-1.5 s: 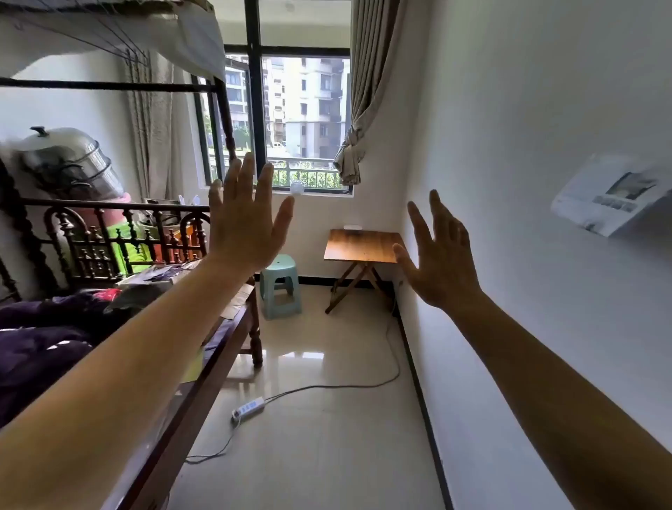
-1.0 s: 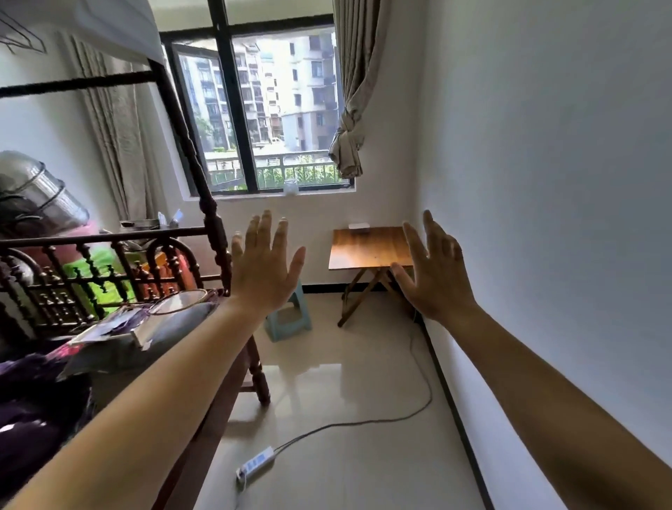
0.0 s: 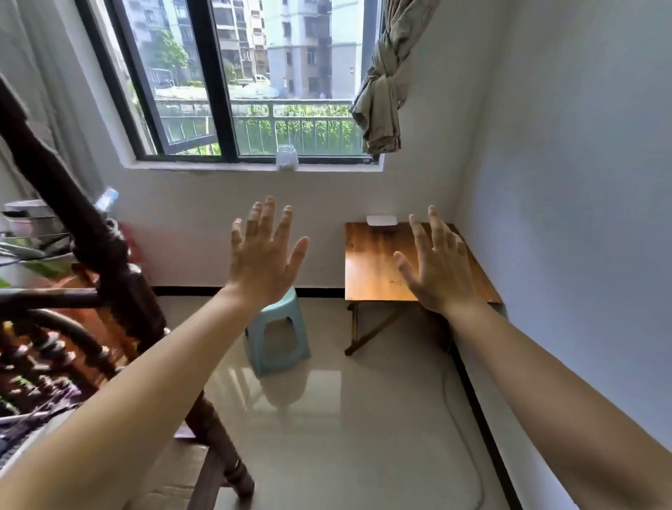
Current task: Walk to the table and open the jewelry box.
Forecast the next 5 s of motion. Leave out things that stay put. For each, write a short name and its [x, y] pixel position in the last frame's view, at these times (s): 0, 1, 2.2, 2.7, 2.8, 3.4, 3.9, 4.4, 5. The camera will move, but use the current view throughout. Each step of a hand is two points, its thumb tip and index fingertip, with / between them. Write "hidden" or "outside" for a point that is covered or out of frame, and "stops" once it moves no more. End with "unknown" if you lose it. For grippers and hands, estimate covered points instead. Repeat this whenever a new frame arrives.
clear jewelry box with white lid: [382, 222] [382, 222] [382, 222] [382, 222] [386, 222] [385, 234] [373, 243] [372, 242] [373, 237]
left hand: [304, 238]/[285, 211] [330, 180]/[326, 173] [392, 198]/[394, 197] [385, 219]/[386, 214] [381, 219]/[381, 214] [374, 226]/[378, 223] [365, 236]/[371, 234] [361, 241]/[372, 232] [374, 227]/[375, 228]
right hand: [398, 253]/[415, 219] [370, 192]/[380, 180] [415, 208]/[428, 206] [403, 228]/[411, 228] [400, 225]/[408, 226] [388, 234]/[397, 235] [372, 246]/[384, 251] [372, 247]/[385, 253] [367, 244]/[383, 250]

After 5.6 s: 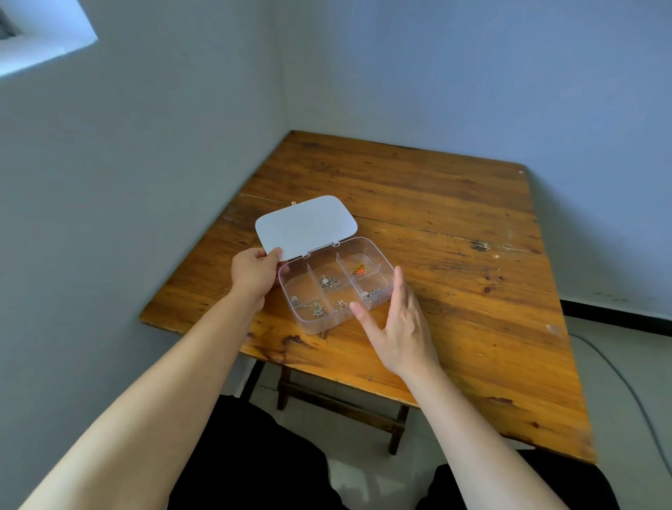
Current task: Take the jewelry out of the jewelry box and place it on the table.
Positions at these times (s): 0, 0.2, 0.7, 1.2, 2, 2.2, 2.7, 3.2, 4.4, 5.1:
silver necklace with round pendant: [329, 282] [329, 282] [329, 282] [326, 278] [298, 255] [295, 253] [331, 221] [442, 261] [424, 317] [424, 317]
gold necklace with red pendant: [359, 270] [359, 270] [359, 270] [359, 270] [351, 266] [349, 265] [400, 235] [575, 231] hidden [486, 327]
left hand: [276, 248]/[278, 251] [276, 241]/[270, 244] [317, 270]/[321, 266] [312, 264]/[319, 264] [298, 259]/[300, 249] [295, 258]/[297, 249] [328, 213]/[330, 210] [438, 242]/[436, 239] [405, 310]/[412, 295] [311, 325]/[314, 286]
right hand: [355, 304]/[400, 263] [357, 306]/[390, 271] [378, 292]/[383, 275] [376, 262]/[379, 241] [363, 263]/[359, 254] [357, 259]/[349, 261] [438, 212]/[432, 208] [595, 214]/[584, 208] [487, 312]/[475, 304] [348, 313]/[330, 289]

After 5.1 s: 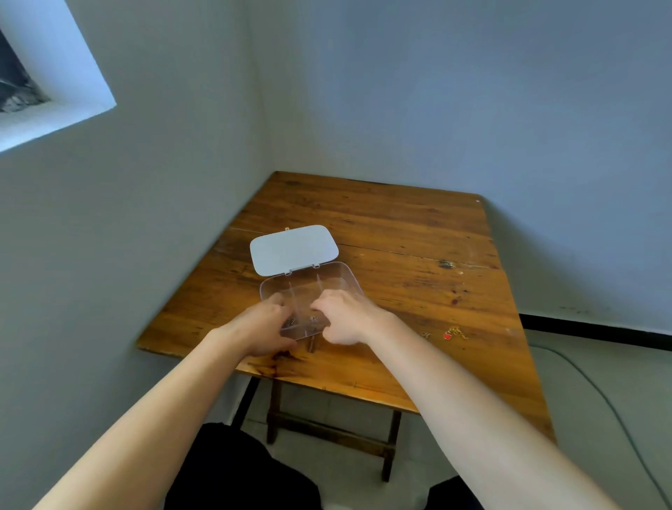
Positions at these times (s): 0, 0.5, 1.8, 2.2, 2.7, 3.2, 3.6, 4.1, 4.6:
thin silver necklace: hidden hidden [292, 284] [365, 255] [430, 259] [410, 287] [410, 289] [408, 289] [405, 289]
rose gold necklace: [314, 318] hidden [359, 280] [442, 271] [482, 277] [448, 291] [445, 303] stops
left hand: [297, 341]/[299, 306] [293, 338]/[285, 337] [298, 267]/[298, 266] [368, 215]/[370, 216] [417, 220]/[419, 220] [397, 282]/[400, 284] [400, 291]/[400, 289] [315, 287]/[313, 289] [301, 300]/[304, 307]
right hand: [330, 326]/[313, 307] [311, 327]/[313, 322] [365, 265]/[361, 257] [446, 255]/[443, 245] [488, 261]/[486, 253] [461, 270]/[459, 265] [458, 297]/[450, 290] [408, 287]/[397, 277] [354, 318]/[337, 311]

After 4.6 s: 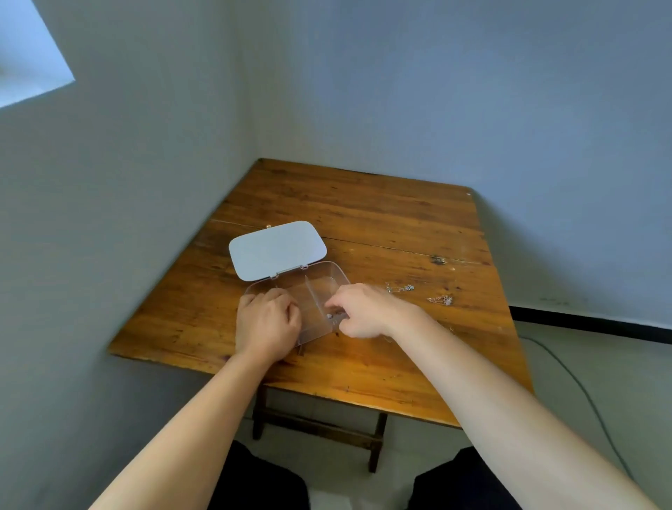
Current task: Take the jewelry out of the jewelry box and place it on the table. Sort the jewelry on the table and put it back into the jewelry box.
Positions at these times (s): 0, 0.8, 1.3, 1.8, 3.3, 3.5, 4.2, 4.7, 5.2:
silver necklace with round pendant: [390, 329] [390, 329] [390, 329] [390, 329] [390, 329] [390, 329] [402, 337] [381, 297] [291, 221]
gold necklace with red pendant: [443, 334] [443, 334] [443, 334] [443, 334] [443, 334] [443, 334] [442, 337] [410, 298] [373, 254]
chunky silver chain jewelry: [334, 315] [339, 314] [391, 292] [442, 271] [421, 275] stops
left hand: [291, 302]/[294, 309] [288, 303]/[291, 308] [288, 303]/[291, 309] [373, 278]/[366, 266] [396, 327]/[383, 312] [412, 336]/[388, 316] [397, 332]/[393, 331] [384, 286]/[383, 281] [285, 185]/[285, 185]
right hand: [346, 321]/[328, 313] [331, 332]/[329, 321] [369, 284]/[372, 276] [452, 263]/[448, 252] [445, 333]/[456, 318] [445, 335]/[455, 320] [456, 336]/[454, 338] [468, 309]/[463, 307] [392, 235]/[383, 237]

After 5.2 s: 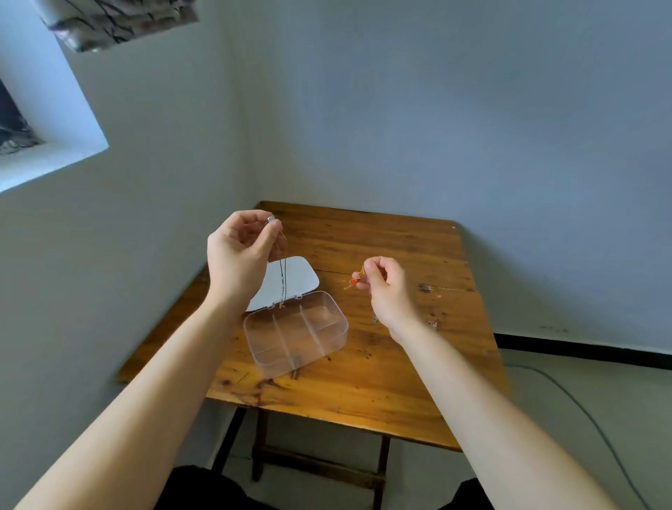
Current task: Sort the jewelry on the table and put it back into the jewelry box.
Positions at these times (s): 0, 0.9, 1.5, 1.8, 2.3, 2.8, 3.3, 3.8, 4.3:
silver necklace with round pendant: [279, 252] [263, 337] [260, 336] stops
gold necklace with red pendant: [356, 280] [285, 321] stops
thin silver necklace: [385, 315] [385, 315] [385, 315] [385, 315] [385, 315] [394, 317] [358, 303] [310, 283] [266, 331]
rose gold necklace: [433, 325] [433, 325] [433, 325] [433, 325] [433, 325] [420, 325] [429, 330] [385, 270] [319, 283]
left hand: [273, 222]/[273, 222] [259, 313]/[258, 307] [303, 310]/[304, 308] [371, 329]/[376, 306] [384, 333]/[399, 307] [383, 335]/[391, 318] [378, 332]/[386, 326] [308, 272]/[315, 265] [263, 311]/[267, 305]
right hand: [371, 262]/[364, 264] [291, 301]/[290, 297] [371, 311]/[366, 303] [425, 328]/[434, 315] [416, 324]/[430, 316] [424, 329]/[426, 331] [437, 323]/[436, 324] [390, 261]/[386, 263] [327, 244]/[321, 245]

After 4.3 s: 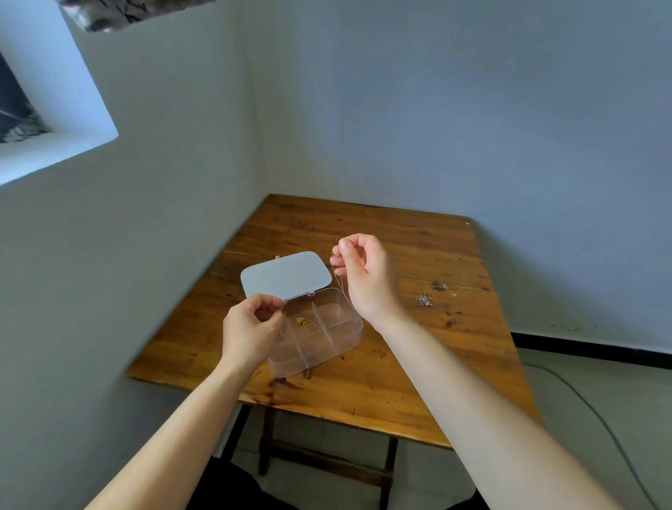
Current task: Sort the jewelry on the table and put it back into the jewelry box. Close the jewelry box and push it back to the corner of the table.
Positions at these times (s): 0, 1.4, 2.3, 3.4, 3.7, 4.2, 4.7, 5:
thin silver necklace: [281, 329] [277, 350] stops
rose gold necklace: [340, 282] [320, 342] hidden hidden hidden [322, 344] stops
chunky silver chain jewelry: [424, 300] [424, 300] [424, 300] [418, 257] stops
left hand: [279, 309]/[283, 303] [260, 332]/[255, 313] [355, 288]/[350, 271] [374, 293]/[379, 279] [373, 293]/[377, 280] [363, 273]/[359, 261] [256, 287]/[227, 281] [243, 273]/[224, 274]
right hand: [348, 241]/[342, 243] [314, 328]/[310, 330] [423, 304]/[426, 290] [425, 241]/[425, 245] [431, 262]/[430, 262] [413, 275]/[414, 269] [310, 355]/[354, 295] [312, 355]/[356, 302]

